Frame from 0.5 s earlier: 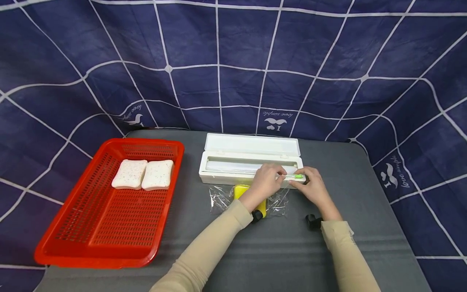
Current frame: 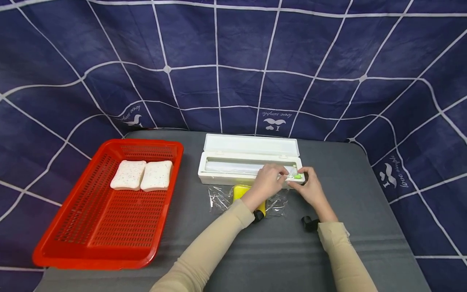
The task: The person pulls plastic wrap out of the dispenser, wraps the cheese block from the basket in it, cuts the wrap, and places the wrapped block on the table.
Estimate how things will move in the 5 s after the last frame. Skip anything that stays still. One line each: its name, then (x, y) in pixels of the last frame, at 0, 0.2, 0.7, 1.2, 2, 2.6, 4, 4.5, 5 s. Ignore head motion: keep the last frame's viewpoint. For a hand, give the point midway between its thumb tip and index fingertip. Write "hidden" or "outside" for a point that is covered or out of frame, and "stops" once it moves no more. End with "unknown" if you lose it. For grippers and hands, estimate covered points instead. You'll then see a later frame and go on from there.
green sliding cutter: (298, 176) (298, 176) (298, 177) (297, 177) (279, 176) (247, 174) (208, 172) (202, 172) (202, 172)
left hand: (286, 177) (288, 176) (295, 177) (295, 178) (277, 179) (243, 176) (202, 174) (196, 173) (196, 172)

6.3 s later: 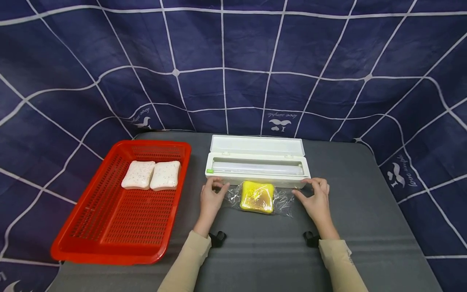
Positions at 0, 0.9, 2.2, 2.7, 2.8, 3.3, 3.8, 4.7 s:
left hand: (222, 184) (223, 190) (215, 201) (233, 199) (234, 201) (226, 196) (222, 202) (225, 197)
right hand: (297, 190) (289, 195) (289, 200) (280, 199) (278, 201) (285, 197) (291, 198) (282, 198)

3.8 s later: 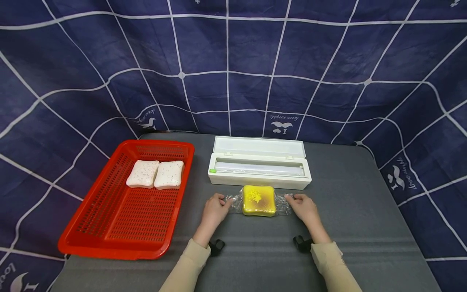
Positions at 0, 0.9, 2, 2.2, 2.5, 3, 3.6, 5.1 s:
yellow cheese block in clear wrap: (259, 200) (259, 201) (260, 215) stops
left hand: (224, 201) (227, 196) (228, 211) (229, 211) (231, 210) (233, 210) (232, 209) (239, 207)
right hand: (291, 198) (283, 198) (286, 211) (287, 210) (287, 210) (272, 214) (261, 220) (266, 216)

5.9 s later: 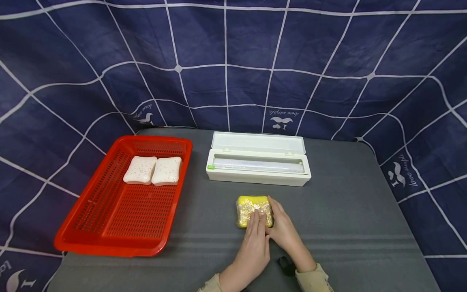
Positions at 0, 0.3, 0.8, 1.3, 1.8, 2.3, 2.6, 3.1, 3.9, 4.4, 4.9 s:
yellow cheese block in clear wrap: (255, 212) (254, 212) (255, 211) (255, 211) (254, 212) (255, 212) (255, 212) (255, 212) (259, 207) (258, 219) (258, 224)
left hand: (266, 229) (260, 223) (249, 213) (252, 215) (235, 201) (238, 204) (239, 205) (238, 206) (242, 204) (243, 226) (241, 230)
right hand: (264, 214) (264, 215) (263, 216) (263, 215) (263, 216) (269, 204) (266, 204) (266, 205) (269, 211) (266, 228) (267, 229)

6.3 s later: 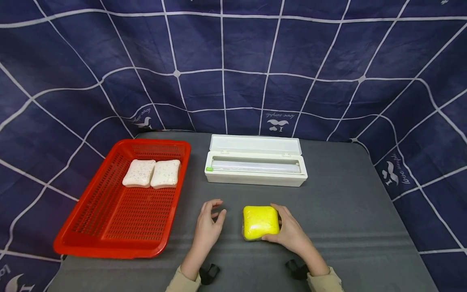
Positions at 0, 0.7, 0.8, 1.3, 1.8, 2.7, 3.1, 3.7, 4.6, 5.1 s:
yellow cheese block in clear wrap: (260, 222) (326, 198) (330, 199) stops
left hand: (221, 208) (222, 211) (222, 212) (222, 212) (219, 195) (215, 169) (214, 168) (215, 164) (215, 160) (214, 151)
right hand: (265, 224) (336, 204) (339, 202) (339, 200) (328, 190) (292, 173) (294, 169) (293, 167) (292, 166) (297, 160)

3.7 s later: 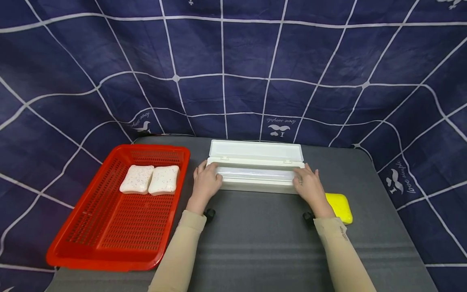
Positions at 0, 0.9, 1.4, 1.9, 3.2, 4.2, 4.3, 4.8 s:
clear plastic wrap sheet: (256, 174) (256, 173) (257, 167) (258, 162) (265, 143) (269, 137) (269, 140) (268, 163)
left hand: (214, 170) (214, 166) (213, 157) (209, 148) (207, 113) (198, 99) (197, 102) (195, 143)
right hand: (294, 174) (294, 172) (299, 166) (307, 159) (330, 128) (352, 115) (353, 118) (353, 164)

